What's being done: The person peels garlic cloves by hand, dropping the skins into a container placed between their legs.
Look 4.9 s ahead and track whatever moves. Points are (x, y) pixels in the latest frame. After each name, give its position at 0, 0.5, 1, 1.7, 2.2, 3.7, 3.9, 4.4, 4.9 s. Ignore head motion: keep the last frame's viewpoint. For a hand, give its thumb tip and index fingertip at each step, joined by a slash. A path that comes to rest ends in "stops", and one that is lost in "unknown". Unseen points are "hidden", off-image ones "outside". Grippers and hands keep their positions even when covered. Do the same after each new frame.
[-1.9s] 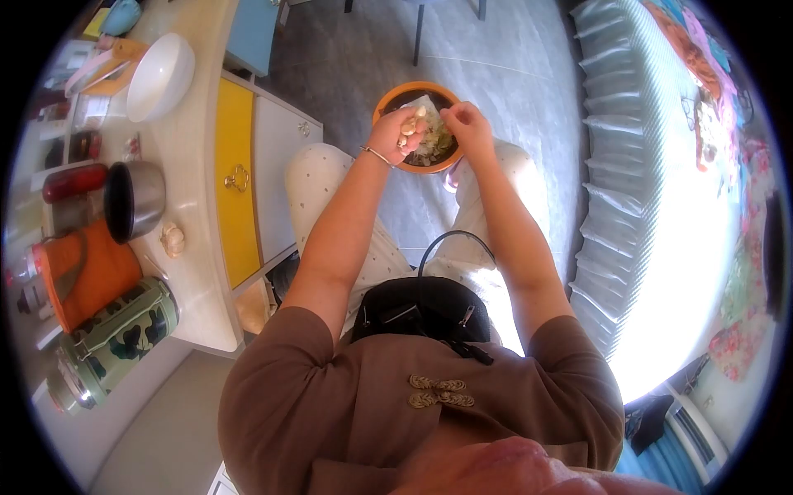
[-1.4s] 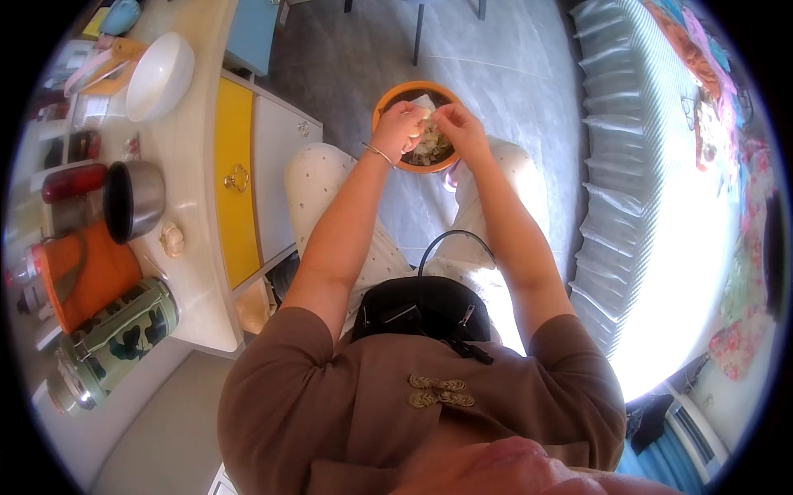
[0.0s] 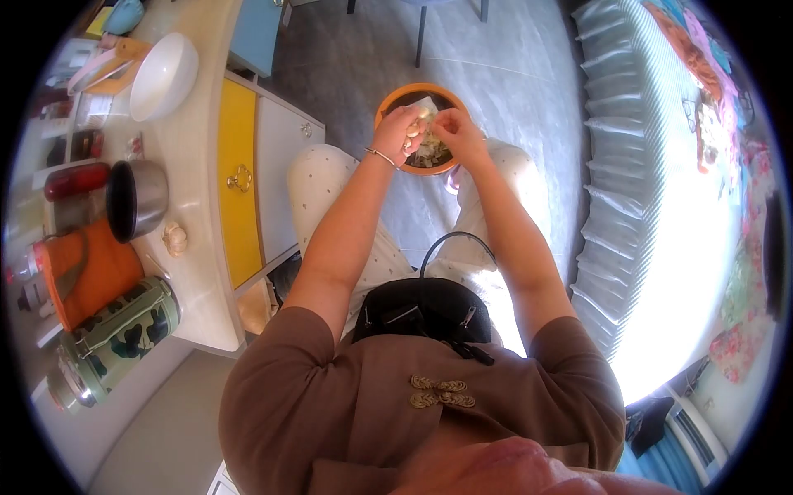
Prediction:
single garlic clove: (425, 114) (430, 117) (428, 125) hidden hidden (426, 122) (422, 120) (420, 121) (447, 115)
left hand: (417, 107)/(420, 115) (430, 114)/(427, 120) (427, 117)/(425, 125) (434, 118)/(431, 125) (433, 123)/(428, 129) (421, 117)/(434, 120) (416, 114)/(431, 118) (413, 113)/(424, 122) (410, 106)/(425, 124)
right hand: (433, 125)/(436, 123) (437, 121)/(438, 117) (440, 121)/(436, 123) (441, 121)/(438, 124) (436, 135)/(438, 131) (446, 125)/(443, 127) (444, 129)/(441, 127) (430, 119)/(427, 118) (453, 106)/(442, 113)

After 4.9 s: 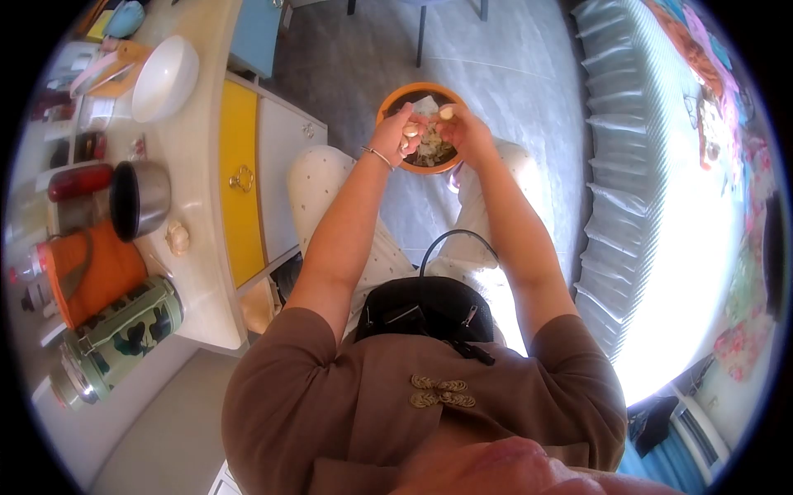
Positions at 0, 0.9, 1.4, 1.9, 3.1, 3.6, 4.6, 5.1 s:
single garlic clove: (446, 113) (432, 118) (433, 115) (433, 117) (430, 126) (426, 119) (446, 112) (439, 116)
left hand: (409, 105)/(425, 122) (419, 116)/(425, 123) (429, 120)/(426, 121) (429, 120)/(426, 121) (430, 135)/(422, 134) (424, 124)/(421, 124) (417, 137)/(415, 140) (424, 116)/(424, 125)
right hand: (453, 104)/(441, 111) (440, 118)/(429, 120) (441, 116)/(430, 117) (441, 113)/(427, 114) (433, 123)/(425, 132) (435, 117)/(422, 119) (454, 109)/(439, 108) (444, 115)/(434, 112)

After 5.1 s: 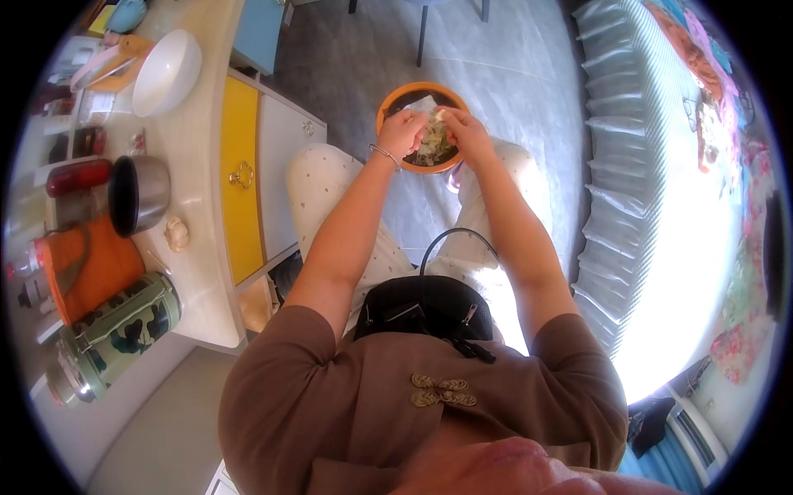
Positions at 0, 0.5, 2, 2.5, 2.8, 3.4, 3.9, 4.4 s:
single garlic clove: (440, 115) (431, 119) (454, 107) (447, 107) (438, 112) (434, 112) (432, 116) (430, 119)
right hand: (445, 114)/(435, 111) (435, 120)/(430, 114) (459, 105)/(451, 97) (454, 107)/(446, 98) (442, 113)/(436, 106) (436, 117)/(435, 111) (438, 120)/(434, 119) (436, 129)/(437, 124)

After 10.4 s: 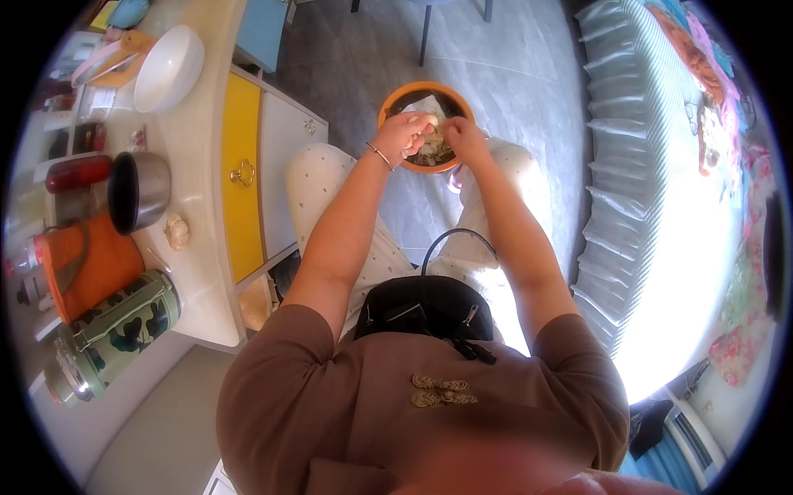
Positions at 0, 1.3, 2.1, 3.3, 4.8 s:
handful of garlic cloves: (410, 142) (410, 127) (408, 133) (408, 120) (413, 137)
single garlic clove: (432, 120) (431, 122) (448, 110) (438, 116) (433, 125)
left hand: (426, 118)/(434, 119) (427, 123)/(425, 124) (412, 133)/(408, 136) (427, 110)/(426, 113) (432, 113)/(432, 130)
right hand: (443, 127)/(444, 124) (435, 122)/(429, 118) (456, 107)/(440, 103) (443, 114)/(429, 118) (439, 119)/(429, 113)

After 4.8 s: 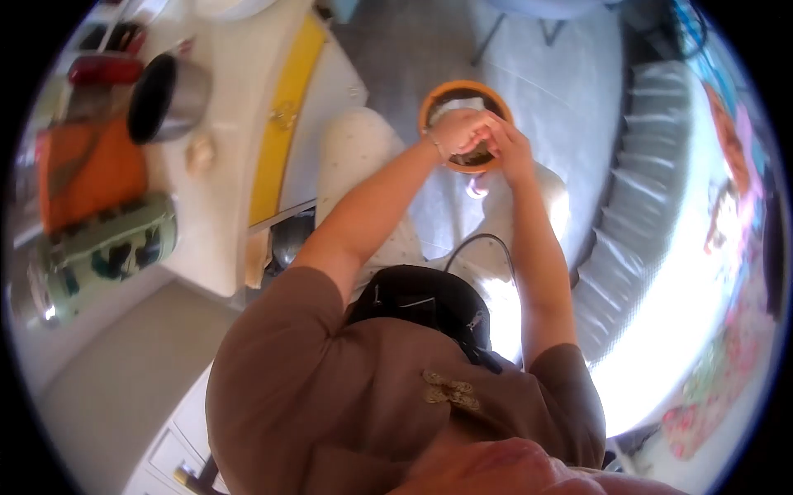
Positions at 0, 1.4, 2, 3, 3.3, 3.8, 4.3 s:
handful of garlic cloves: (467, 134) (467, 121) stops
left hand: (493, 118)/(487, 133) (489, 114)/(483, 125) (488, 113)/(485, 123) (490, 120)/(483, 116) stops

